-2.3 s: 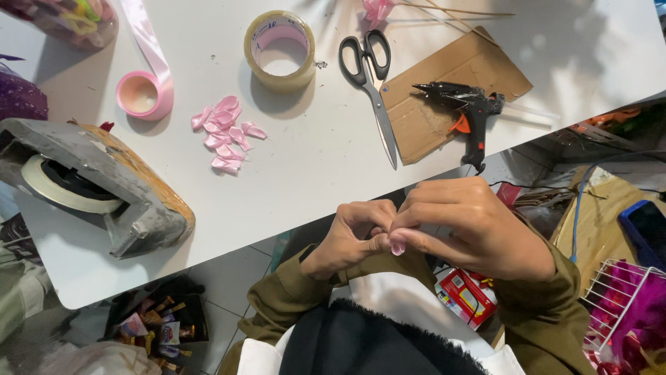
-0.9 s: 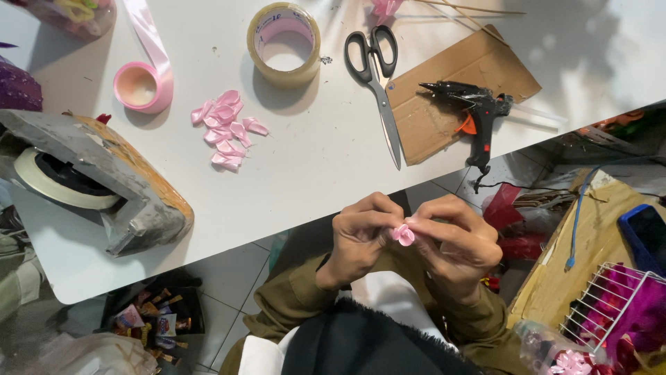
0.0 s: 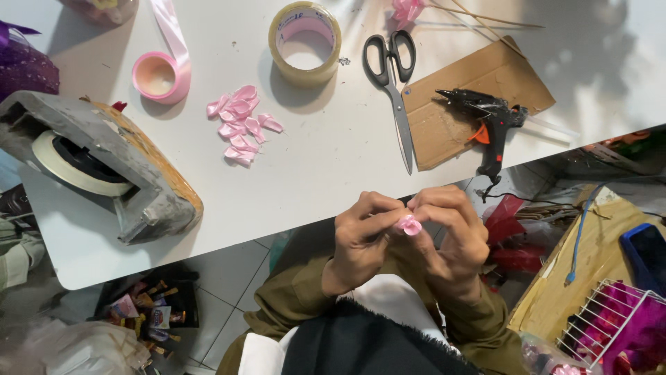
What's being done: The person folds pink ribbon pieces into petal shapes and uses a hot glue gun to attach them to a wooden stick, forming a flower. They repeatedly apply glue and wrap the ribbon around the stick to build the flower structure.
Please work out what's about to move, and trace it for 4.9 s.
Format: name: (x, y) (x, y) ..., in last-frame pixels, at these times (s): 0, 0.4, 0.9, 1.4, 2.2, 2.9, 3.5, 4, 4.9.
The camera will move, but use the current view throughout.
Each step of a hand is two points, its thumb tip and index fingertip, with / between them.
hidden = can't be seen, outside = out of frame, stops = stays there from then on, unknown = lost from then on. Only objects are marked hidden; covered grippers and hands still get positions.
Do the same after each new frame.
pink ribbon flower on a wooden stick: (410, 225) (345, 197) (249, 179) (274, 176) (336, 180) (328, 176) stops
folded pink ribbon petal: (271, 123) (271, 123) (268, 124) (331, 168) (383, 180) (376, 172) (373, 165) stops
black hot glue gun: (491, 114) (491, 114) (491, 114) (491, 114) (491, 114) (501, 114) (491, 196) (452, 204) (450, 203)
left hand: (402, 222)/(413, 219) (349, 198)/(370, 203) (284, 198)/(275, 175) (301, 180)/(317, 185) (378, 183)/(379, 198) (369, 177)/(372, 190) (371, 177)/(372, 180) stops
right hand: (408, 223)/(411, 218) (349, 199)/(353, 198) (272, 133)/(280, 123) (338, 170)/(337, 172) (496, 153)/(513, 143) (505, 152)/(502, 140) (452, 193)/(492, 190) (440, 189)/(468, 193) (442, 187)/(465, 198)

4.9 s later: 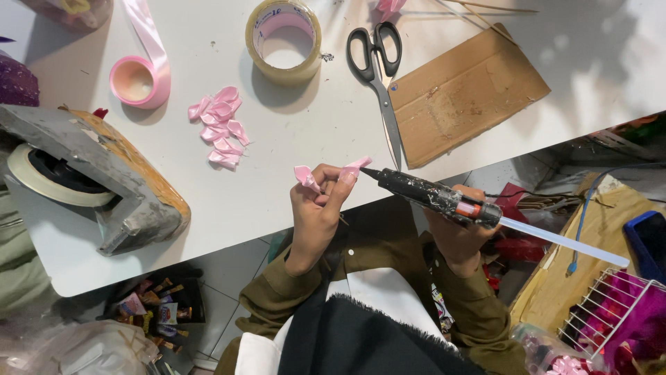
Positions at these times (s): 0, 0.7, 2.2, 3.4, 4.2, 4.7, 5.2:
pink ribbon flower on a wooden stick: (306, 178) (309, 183) (393, 169) (384, 190) (376, 189) (385, 212) (401, 249)
folded pink ribbon petal: (355, 167) (360, 174) (359, 187) (386, 184) (383, 182) hidden hidden
black hot glue gun: (439, 199) (469, 105) stops
left hand: (354, 178)/(355, 180) (357, 184)/(359, 186) (362, 191)/(360, 193) (383, 203)/(379, 193) (383, 197)/(379, 185) (385, 217)/(380, 208) (390, 255)/(390, 244)
right hand: (432, 182)/(456, 193) (479, 124)/(498, 125) (407, 200)/(400, 188) (401, 205)/(397, 199) (396, 200)/(392, 194) (385, 210)/(381, 208) (402, 250)/(400, 240)

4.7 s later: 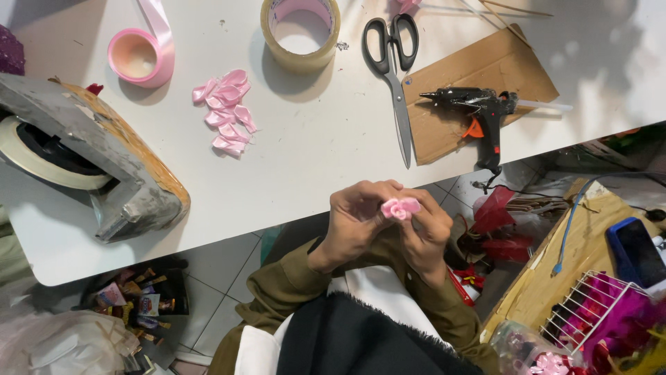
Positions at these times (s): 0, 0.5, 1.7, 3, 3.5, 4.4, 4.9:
pink ribbon flower on a wooden stick: (399, 209) (418, 248) (429, 258) (413, 235) (413, 246) (400, 219) (398, 220)
left hand: (401, 215)/(396, 206) (408, 253)/(410, 242) (420, 259)/(418, 253) (395, 231)/(410, 240) (409, 240)/(416, 241) (383, 221)/(403, 223) (402, 231)/(408, 231)
right hand: (397, 208)/(391, 205) (418, 248)/(414, 239) (415, 255)/(418, 252) (409, 236)/(414, 221) (410, 241)/(407, 237) (399, 250)/(419, 199) (388, 226)/(387, 225)

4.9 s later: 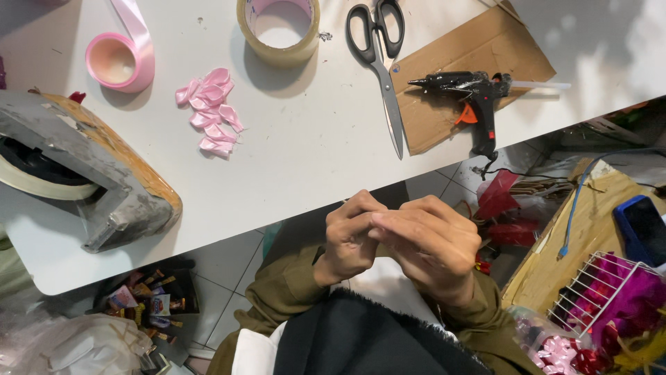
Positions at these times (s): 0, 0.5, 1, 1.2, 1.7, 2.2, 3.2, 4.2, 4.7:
pink ribbon flower on a wooden stick: (386, 216) (384, 216) (387, 221) (383, 221) (360, 200) (300, 180) (183, 178) (312, 150) (310, 151)
folded pink ribbon petal: (230, 116) (230, 116) (230, 116) (230, 116) (230, 116) (230, 116) (227, 119) (361, 170) (361, 168)
left hand: (391, 227)/(398, 227) (382, 221)/(392, 229) (381, 222)/(387, 240) (378, 221)/(384, 238) (362, 214)/(369, 226) (310, 203)/(328, 220) (243, 199)/(243, 192) (352, 170)/(354, 176) (352, 169)/(354, 174)
right hand: (373, 224)/(371, 223) (386, 224)/(393, 208) (384, 222)/(389, 200) (377, 220)/(388, 200) (358, 194)/(366, 205) (299, 191)/(310, 155) (232, 124)/(237, 119) (473, 133)/(499, 108) (486, 133)/(482, 122)

